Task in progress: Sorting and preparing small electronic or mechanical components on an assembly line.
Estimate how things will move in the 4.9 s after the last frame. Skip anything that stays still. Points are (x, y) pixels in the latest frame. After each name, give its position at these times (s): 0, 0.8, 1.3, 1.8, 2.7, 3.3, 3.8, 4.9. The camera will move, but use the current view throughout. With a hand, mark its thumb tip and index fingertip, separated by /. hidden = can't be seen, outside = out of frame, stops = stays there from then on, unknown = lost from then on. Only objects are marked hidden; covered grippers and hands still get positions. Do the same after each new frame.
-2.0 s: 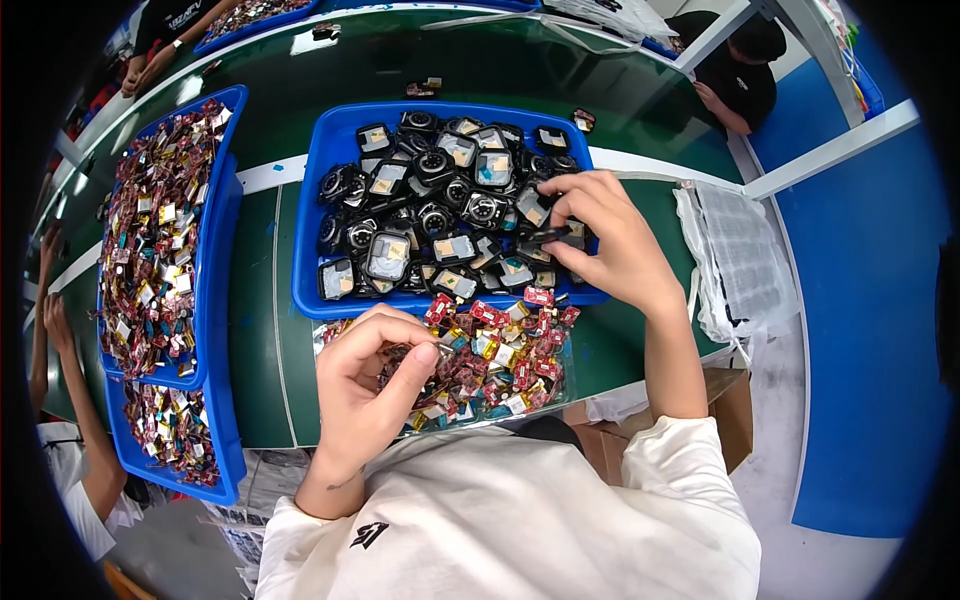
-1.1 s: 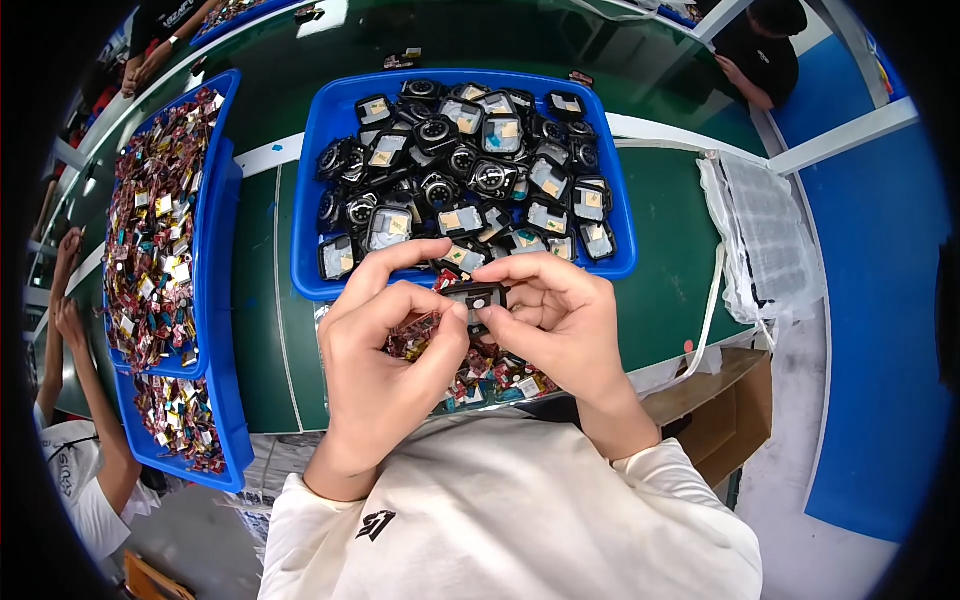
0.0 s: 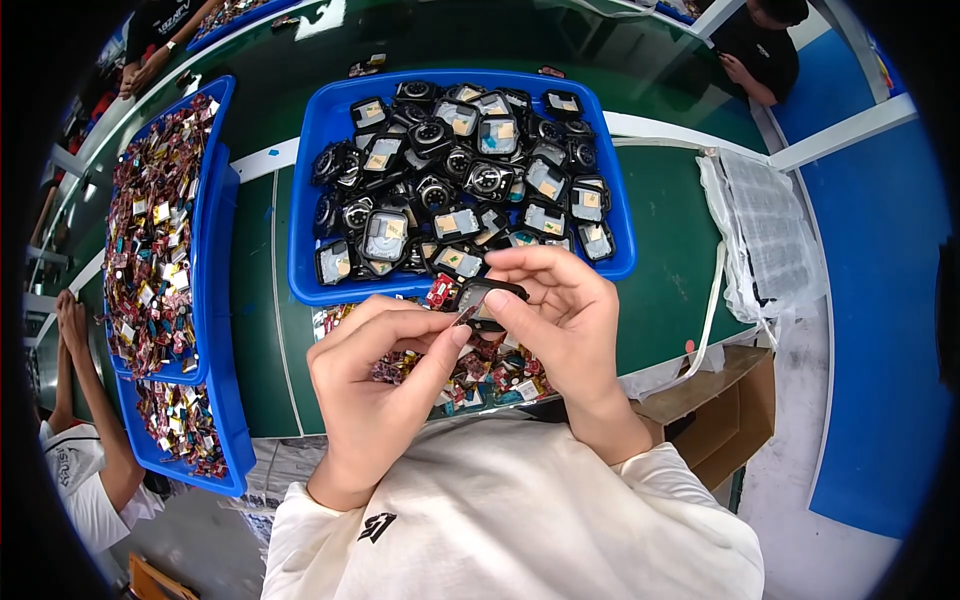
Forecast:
black smartwatch case: (494, 295) (519, 320) (650, 92) (649, 92) (639, 93) stops
red circuit board with wired battery: (446, 294) (506, 325) (653, 99) stops
red circuit board with wired battery: hidden hidden hidden (394, 306) (456, 318) (458, 346) (472, 337) (416, 339)
left hand: (453, 333)/(449, 316) (477, 338)/(445, 337) (318, 333)/(328, 342) (387, 318)/(382, 299) (445, 337)/(446, 324) (461, 364)/(447, 342) (466, 360)/(456, 338) (440, 343)/(439, 339)
right hand: (492, 299)/(498, 277) (519, 318)/(516, 289) (669, 90)/(672, 99) (637, 94)/(639, 86) (501, 304)/(473, 276) (477, 355)/(470, 334) (482, 355)/(485, 327) (524, 339)/(532, 327)

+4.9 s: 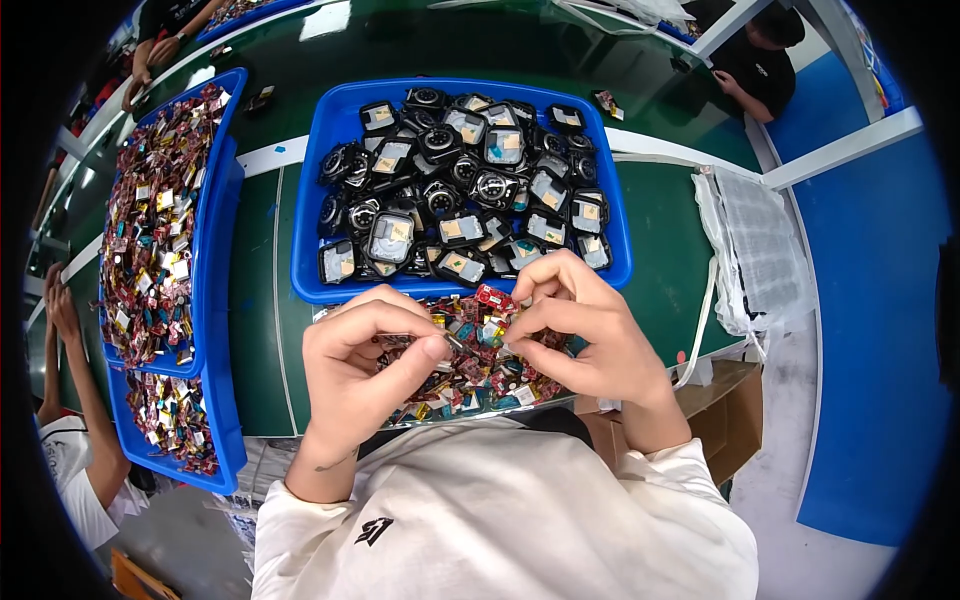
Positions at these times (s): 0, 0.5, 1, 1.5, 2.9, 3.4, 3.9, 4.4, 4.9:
black smartwatch case: hidden (565, 199) (487, 318) (506, 329) (514, 329) (505, 312) (643, 84) (652, 109) (643, 109)
red circuit board with wired battery: (420, 340) (385, 355) (430, 330) (449, 334) (485, 328) (476, 305) (639, 96) (642, 101) (649, 115)
left hand: (443, 345)/(443, 341) (439, 346)/(439, 340) (457, 330)/(452, 321) (462, 332)/(460, 323) (465, 341)/(470, 337) (490, 338)/(474, 340) (380, 334)/(383, 346) (393, 309)/(390, 296) (444, 318)/(449, 276)
right hand: (524, 344)/(533, 332) (563, 198)/(578, 188) (485, 336)/(472, 292) (483, 345)/(468, 304) (482, 348)/(503, 312) (510, 340)/(515, 309) (648, 85)/(651, 82) (654, 102)/(658, 98) (506, 311)/(509, 295)

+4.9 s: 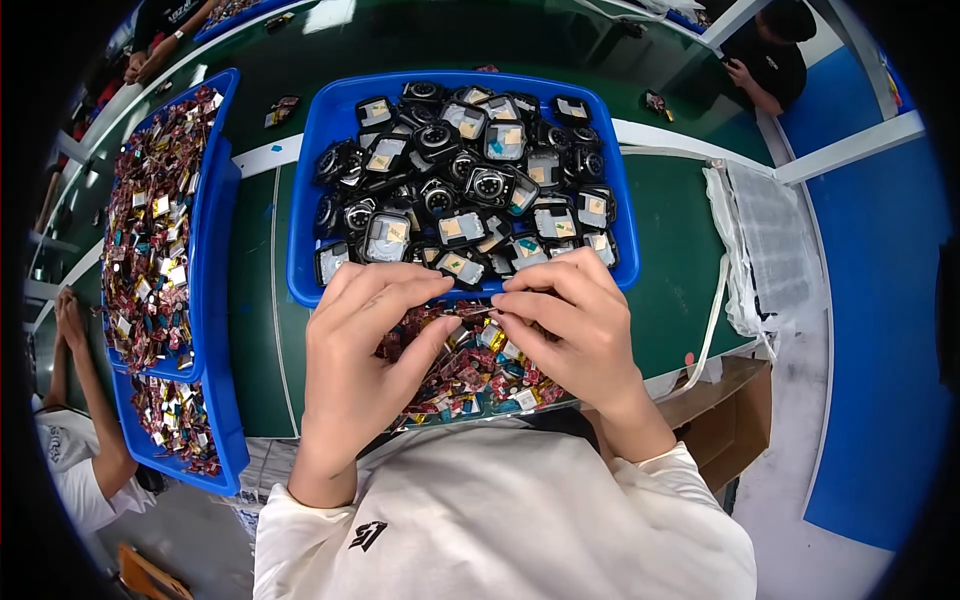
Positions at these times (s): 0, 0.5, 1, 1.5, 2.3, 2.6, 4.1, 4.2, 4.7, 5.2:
black smartwatch case: (598, 247) (598, 247) (598, 247) (598, 247) (598, 247) (598, 247) (593, 242) (596, 228) (628, 182) (472, 311)
red circuit board with wired battery: (471, 312) (476, 333) (509, 336) (464, 317) (443, 380) (424, 378) (391, 379) (394, 378) (397, 378) (395, 343)
left hand: (442, 322)/(445, 280) (457, 337)/(435, 303) (457, 350)/(482, 334) (424, 317)/(426, 296) (472, 371)/(462, 362) (461, 380)/(452, 374) (449, 367)/(443, 356) (449, 366)/(444, 356) (450, 363)/(445, 352) (452, 314)/(449, 306)
right hand: (507, 313)/(510, 298) (494, 331)/(494, 319) (510, 318)/(503, 295) (471, 334)/(484, 313) (498, 377)/(498, 376) (483, 365)/(490, 362) (592, 236)/(598, 220) (600, 232)/(601, 215) (639, 189)/(628, 163) (486, 326)/(469, 270)

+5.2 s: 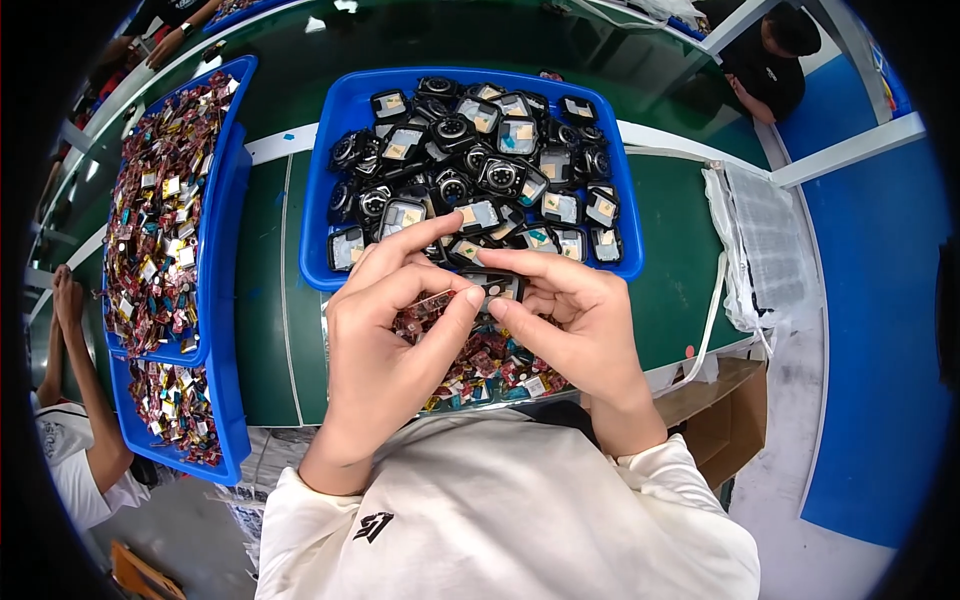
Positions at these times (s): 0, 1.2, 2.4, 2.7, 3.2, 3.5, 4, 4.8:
black smartwatch case: (494, 286) (506, 282) (529, 297) (582, 192) (640, 98) (638, 95) (619, 88) (619, 88)
red circuit board with wired battery: (432, 301) (472, 297) (515, 295) (584, 206) (636, 93) (642, 99) stops
red circuit board with wired battery: hidden hidden hidden hidden hidden hidden (497, 294) (485, 313)
left hand: (468, 295)/(465, 287) (461, 308)/(458, 288) (483, 310)/(440, 311) (470, 322)/(440, 315) (417, 308)/(410, 305) (469, 290)/(481, 257) (481, 303)/(477, 297) (473, 328)/(472, 302)
right hand: (500, 309)/(485, 254) (510, 285)/(504, 247) (510, 309)/(518, 278) (593, 195)/(590, 176) (644, 90)/(648, 97) (648, 97)/(641, 99) (513, 298)/(522, 280) (498, 328)/(502, 300)

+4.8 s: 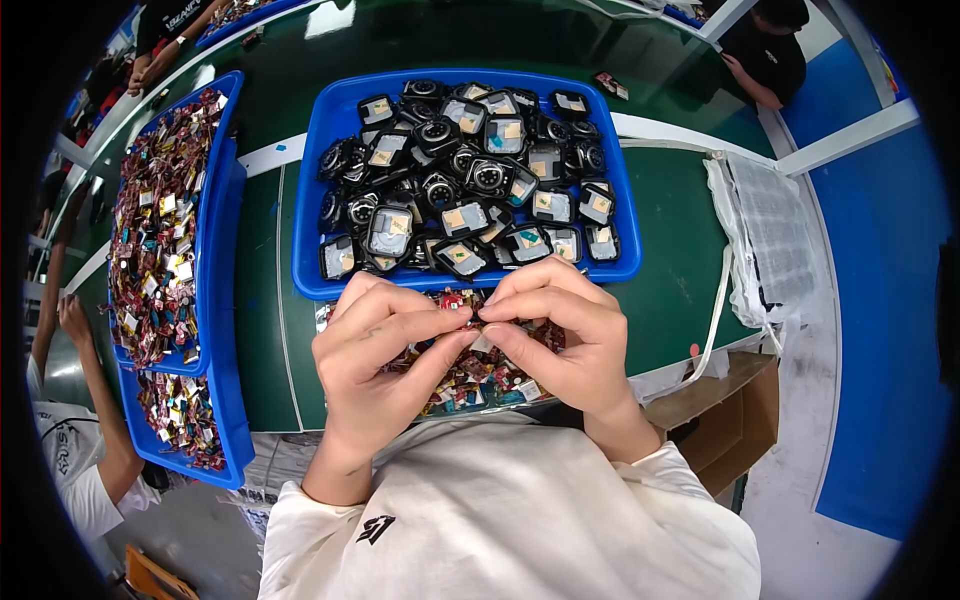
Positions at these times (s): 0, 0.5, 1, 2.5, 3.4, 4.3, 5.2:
black smartwatch case: hidden hidden hidden hidden (531, 240) (467, 307) (478, 293)
red circuit board with wired battery: (473, 318) (468, 325) (434, 338) (418, 341) (403, 344) (411, 331) (445, 330)
left hand: (461, 334)/(457, 308) (463, 343)/(462, 321) (468, 343)/(465, 336) (464, 359)/(461, 350) (452, 342)/(450, 338) (452, 316)/(450, 307) (473, 316)/(467, 298)
right hand: (487, 333)/(488, 305) (497, 318)/(500, 306) (499, 333)/(512, 317) (506, 310)/(512, 301) (517, 263)/(539, 236) (474, 315)/(474, 267) (504, 290)/(510, 260)

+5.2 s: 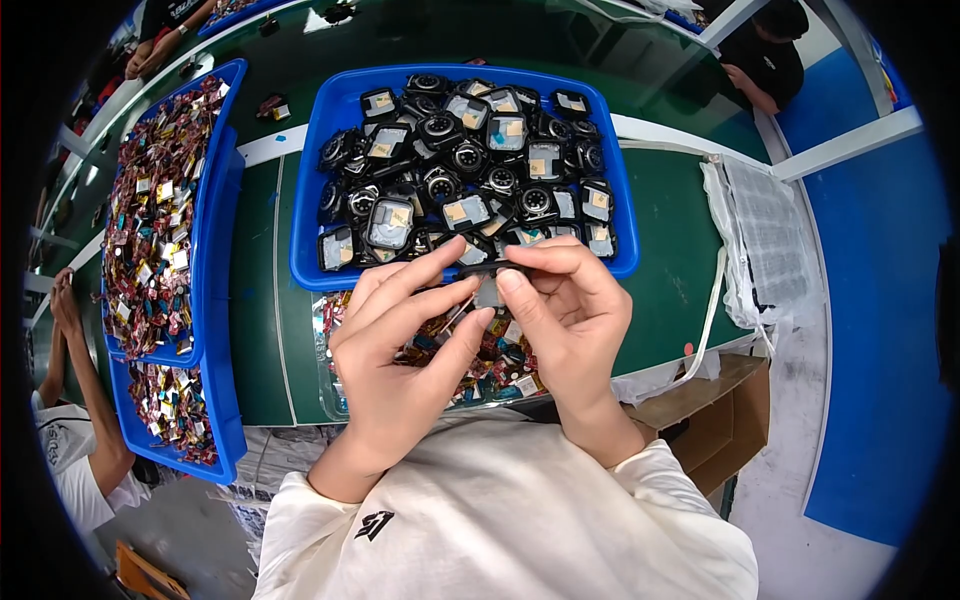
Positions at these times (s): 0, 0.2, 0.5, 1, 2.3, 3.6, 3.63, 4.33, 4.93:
black smartwatch case: (492, 279) (525, 281) (543, 292) (538, 282) (614, 87) (605, 81) stops
red circuit board with wired battery: (450, 319) (470, 292) (503, 316) (503, 304) hidden (616, 88) (616, 88) hidden hidden
left hand: (474, 308)/(469, 290) (467, 303)/(462, 285) (482, 329)/(484, 315) (488, 323)/(488, 308) (411, 296)/(408, 279) (456, 328)/(441, 289) (458, 330)/(441, 283) (452, 317)/(419, 242) (457, 318)/(390, 215)
right hand: (506, 283)/(514, 253) (521, 273)/(540, 237) (523, 288)/(547, 259) (514, 296)/(552, 298) (618, 101)/(618, 93) (478, 335)/(477, 308) (485, 329)/(482, 306) (492, 313)/(492, 294) (472, 329)/(465, 288)

